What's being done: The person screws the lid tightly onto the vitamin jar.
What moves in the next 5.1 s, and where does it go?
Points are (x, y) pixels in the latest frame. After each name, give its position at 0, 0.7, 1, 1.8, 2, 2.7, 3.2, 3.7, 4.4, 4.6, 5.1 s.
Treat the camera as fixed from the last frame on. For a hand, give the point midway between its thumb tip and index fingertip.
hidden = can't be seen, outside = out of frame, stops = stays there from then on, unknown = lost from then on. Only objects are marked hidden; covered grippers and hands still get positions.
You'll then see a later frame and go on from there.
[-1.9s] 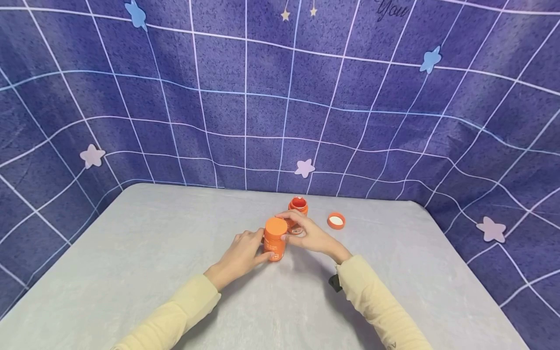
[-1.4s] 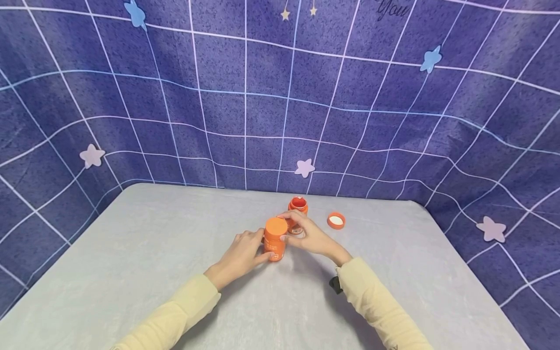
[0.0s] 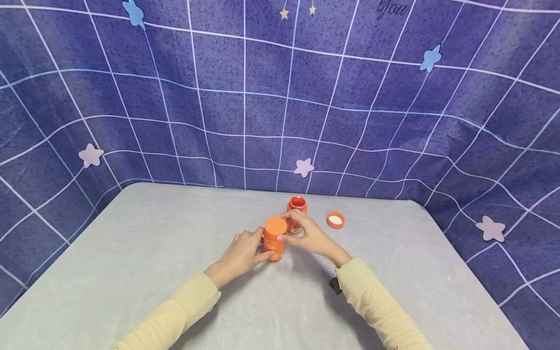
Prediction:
orange vitamin jar: (274, 247) (272, 244) (266, 238) (238, 220) (234, 217) stops
orange jar lid: (276, 227) (274, 225) (267, 220) (238, 203) (234, 199) stops
left hand: (265, 246) (264, 244) (257, 238) (230, 222) (226, 219) (222, 215) (223, 201) (240, 199) (266, 217) (270, 217) (281, 217)
right hand: (273, 229) (279, 226) (288, 218) (320, 203) (323, 204) (329, 214) (329, 219) (330, 220) (331, 222) (330, 223) (326, 220)

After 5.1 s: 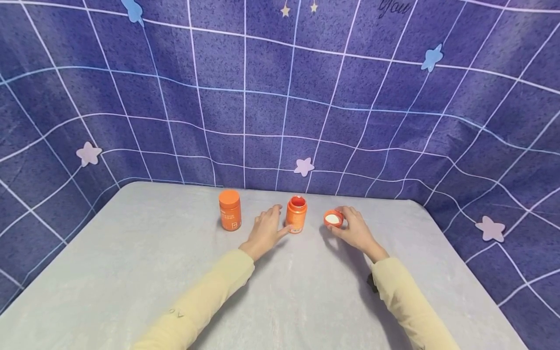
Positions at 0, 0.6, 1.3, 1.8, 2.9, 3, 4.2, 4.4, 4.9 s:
orange vitamin jar: (296, 216) (296, 216) (295, 217) (292, 223) (286, 236) stops
orange jar lid with white liner: (333, 219) (326, 217) (322, 216) (318, 216) (309, 219) (308, 220) (305, 220) (304, 220) (300, 215)
left hand: (282, 216) (288, 212) (287, 215) (283, 220) (278, 234) stops
right hand: (326, 219) (320, 217) (316, 218) (313, 218) (302, 222) (302, 222) (298, 220) (298, 220) (295, 216)

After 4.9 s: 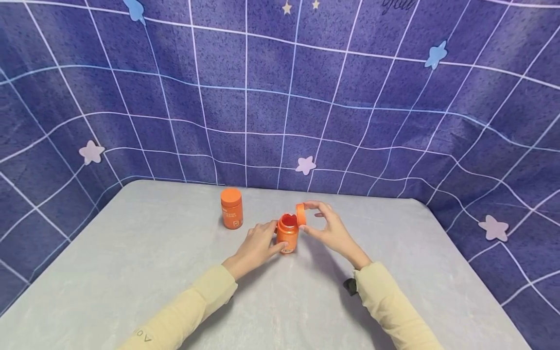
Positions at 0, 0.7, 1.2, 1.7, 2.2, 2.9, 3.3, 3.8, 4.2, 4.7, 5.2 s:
orange jar lid with white liner: (301, 215) (292, 213) (291, 216) stops
right hand: (296, 215) (288, 215) (286, 218) stops

